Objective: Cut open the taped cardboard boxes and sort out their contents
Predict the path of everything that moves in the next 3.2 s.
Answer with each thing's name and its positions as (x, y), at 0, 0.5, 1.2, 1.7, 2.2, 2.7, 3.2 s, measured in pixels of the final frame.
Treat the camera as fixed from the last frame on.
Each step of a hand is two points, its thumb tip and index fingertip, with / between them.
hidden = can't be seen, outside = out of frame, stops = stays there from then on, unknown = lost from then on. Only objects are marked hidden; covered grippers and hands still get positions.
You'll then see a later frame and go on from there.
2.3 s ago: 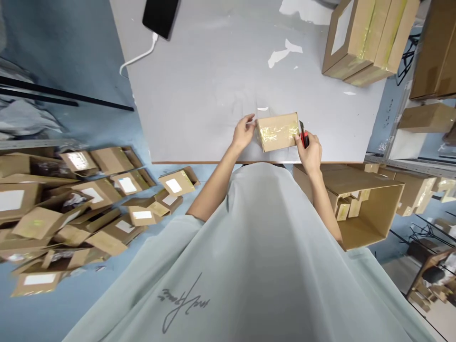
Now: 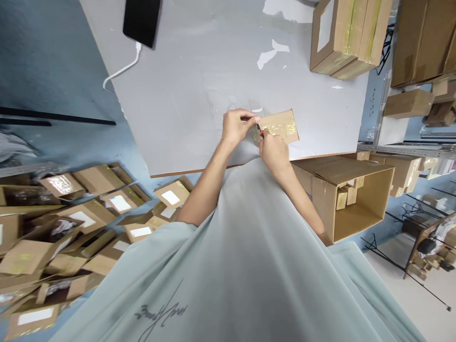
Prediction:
red and black utility knife: (261, 134) (264, 142) (281, 150) (298, 131) (295, 126) (296, 131) (298, 141)
left hand: (260, 119)/(258, 121) (261, 125)/(260, 122) (261, 125)/(262, 117) (291, 137)/(292, 127) (290, 143)/(290, 127) stops
right hand: (265, 139)/(264, 136) (269, 149)/(268, 148) (281, 153)/(279, 144) (298, 133)/(297, 125) (297, 129)/(295, 127) (301, 135)/(297, 134) (301, 143)/(298, 142)

